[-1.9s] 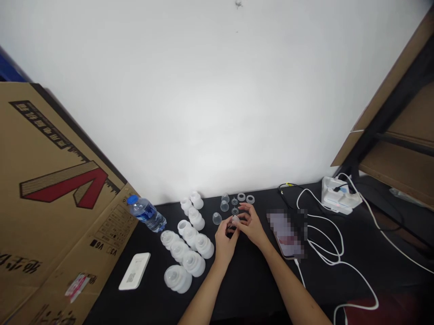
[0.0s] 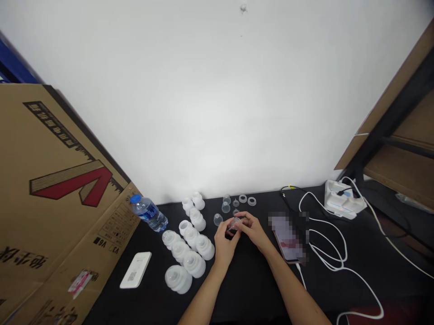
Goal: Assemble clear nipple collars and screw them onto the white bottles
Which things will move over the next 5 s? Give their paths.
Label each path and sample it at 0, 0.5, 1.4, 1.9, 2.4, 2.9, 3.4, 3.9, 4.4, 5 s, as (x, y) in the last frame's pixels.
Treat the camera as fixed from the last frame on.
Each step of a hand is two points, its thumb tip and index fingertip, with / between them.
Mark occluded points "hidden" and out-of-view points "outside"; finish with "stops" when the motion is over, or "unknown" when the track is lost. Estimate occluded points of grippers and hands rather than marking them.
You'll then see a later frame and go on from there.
left hand: (239, 228)/(235, 219) (239, 228)/(234, 222) (237, 227)/(234, 217) (235, 228)/(233, 220) (234, 228)/(232, 220) (236, 228)/(232, 219) (230, 222)/(231, 219) (232, 225)/(235, 223) (231, 223)/(236, 222) (228, 220)/(238, 225)
right hand: (236, 224)/(235, 217) (235, 225)/(236, 216) (238, 220)/(237, 218) (233, 227)/(233, 219) (234, 226)/(229, 219) (233, 225)/(228, 221) (241, 214)/(235, 215) (237, 220)/(234, 220) (236, 222)/(236, 223) (242, 215)/(240, 216)

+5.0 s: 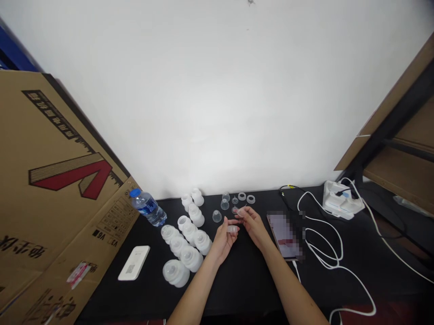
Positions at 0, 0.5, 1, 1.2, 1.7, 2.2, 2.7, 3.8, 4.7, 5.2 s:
clear screw collar ring: (233, 229) (224, 218) (234, 219) (232, 218) (231, 218) (230, 218) (235, 221) (235, 222) (234, 230) (239, 226)
clear silicone nipple: (239, 214) (234, 222) (234, 218) (232, 217) (230, 217) (230, 217) (233, 221) (231, 222) (233, 230) (237, 225)
small white baby bottle: (197, 197) (197, 197) (197, 197) (197, 197) (197, 197) (197, 197) (197, 197) (197, 197) (195, 196) (210, 208)
left hand: (227, 216)/(236, 222) (219, 215)/(226, 213) (237, 223)/(232, 216) (235, 222)/(229, 214) (233, 223)/(228, 216) (232, 222)/(228, 216) (236, 225)/(231, 217) (231, 220)/(232, 222) (239, 226)/(239, 223) (236, 221)/(237, 224)
right hand: (241, 212)/(239, 213) (233, 222)/(231, 216) (237, 216)/(235, 214) (237, 217)/(232, 211) (236, 219)/(231, 209) (233, 223)/(228, 210) (234, 222)/(229, 212) (234, 220)/(232, 217) (208, 200)/(198, 190) unknown

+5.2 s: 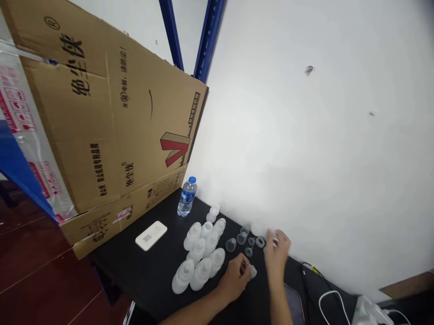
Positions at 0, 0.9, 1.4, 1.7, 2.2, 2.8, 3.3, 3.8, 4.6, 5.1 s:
clear screw collar ring: (252, 272) (248, 259) (248, 263) (252, 263) (246, 257) (243, 253) (243, 253) (246, 256) stops
clear silicone nipple: (250, 270) (246, 254) (246, 260) (250, 260) (244, 254) (241, 249) (242, 247) (244, 249) stops
small white baby bottle: (232, 232) (255, 286) (250, 273) (254, 272) (246, 265) (247, 264) (248, 271) (252, 273) stops
left hand: (253, 265)/(250, 268) (249, 255)/(246, 255) (253, 264)/(246, 260) (253, 264)/(249, 257) (250, 258)/(245, 252) (247, 253)/(242, 246) (241, 248)/(241, 242) (243, 249)/(240, 244) (247, 250)/(247, 243) (247, 250)/(246, 244)

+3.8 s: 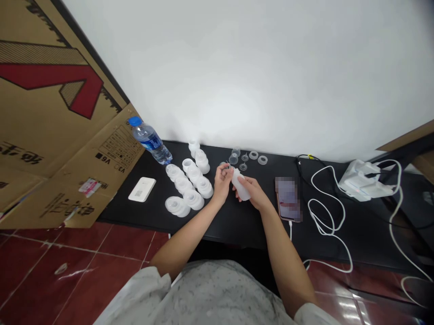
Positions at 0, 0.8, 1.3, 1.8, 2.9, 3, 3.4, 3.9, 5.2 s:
clear screw collar ring: (235, 173) (236, 174) (234, 174) (235, 174) (228, 166) (230, 165) (236, 167) (234, 167) (242, 173)
clear silicone nipple: (232, 169) (233, 170) (232, 170) (234, 170) (228, 161) (230, 160) (236, 162) (233, 161) (243, 169)
small white baby bottle: (241, 185) (243, 186) (241, 186) (239, 186) (230, 179) (231, 179) (235, 181) (233, 181) (238, 188)
clear dome cap: (233, 159) (233, 159) (233, 159) (233, 159) (233, 159) (233, 159) (233, 159) hidden (243, 166)
left hand: (230, 169)/(229, 166) (233, 169)/(236, 162) (233, 168)/(235, 164) (233, 168)/(237, 169) (236, 171)/(232, 165) (236, 171)/(232, 165) (236, 172)/(234, 168) (231, 170)/(232, 166) (235, 175)/(230, 173)
right hand: (238, 175)/(234, 184) (241, 172)/(232, 183) (239, 174)/(233, 185) (237, 174)/(235, 186) (240, 164)/(233, 156) (239, 165)/(234, 159) (241, 168)/(234, 159) (239, 167)/(234, 163) (242, 164)/(245, 168)

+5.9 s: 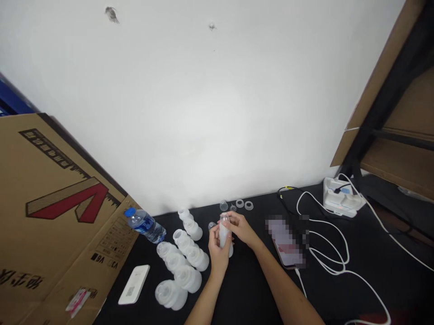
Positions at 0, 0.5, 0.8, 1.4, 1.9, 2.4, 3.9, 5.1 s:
clear screw collar ring: (224, 226) (226, 224) (227, 217) (218, 228) (202, 237) stops
clear silicone nipple: (224, 219) (226, 218) (226, 212) (216, 224) (199, 234) stops
small white baby bottle: (226, 239) (226, 236) (227, 228) (221, 235) (206, 242) stops
clear dome cap: (224, 219) (226, 217) (227, 212) (217, 225) (200, 234) stops
clear screw collar ring: (249, 205) (249, 205) (249, 205) (249, 205) (249, 205) (248, 206) (231, 222) (230, 223)
left hand: (230, 232)/(222, 227) (231, 232)/(224, 227) (231, 238)/(222, 223) (237, 278)/(238, 265) (237, 310)/(243, 313) (238, 271)/(242, 260) (231, 223)/(231, 214) (235, 222)/(232, 218)
right hand: (223, 221)/(222, 217) (222, 229)/(224, 217) (224, 222)/(225, 214) (217, 235)/(218, 225) (206, 248)/(202, 233) (245, 213)/(243, 208) (233, 216)/(233, 218) (233, 215)/(233, 219)

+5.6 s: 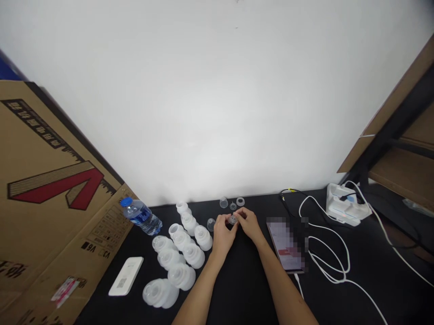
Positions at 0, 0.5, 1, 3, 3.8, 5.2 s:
clear screw collar ring: (231, 220) (232, 220) (233, 222) hidden (227, 212) (225, 212)
clear silicone nipple: (232, 218) (232, 217) (235, 218) hidden (227, 211) (222, 209)
small white baby bottle: (183, 209) (183, 209) (183, 209) (205, 191) (243, 213) (238, 220)
right hand: (235, 212)/(235, 217) (235, 212)/(235, 216) (237, 208)/(237, 213) (211, 190)/(213, 193) (242, 206)/(242, 205) (232, 219)/(234, 216)

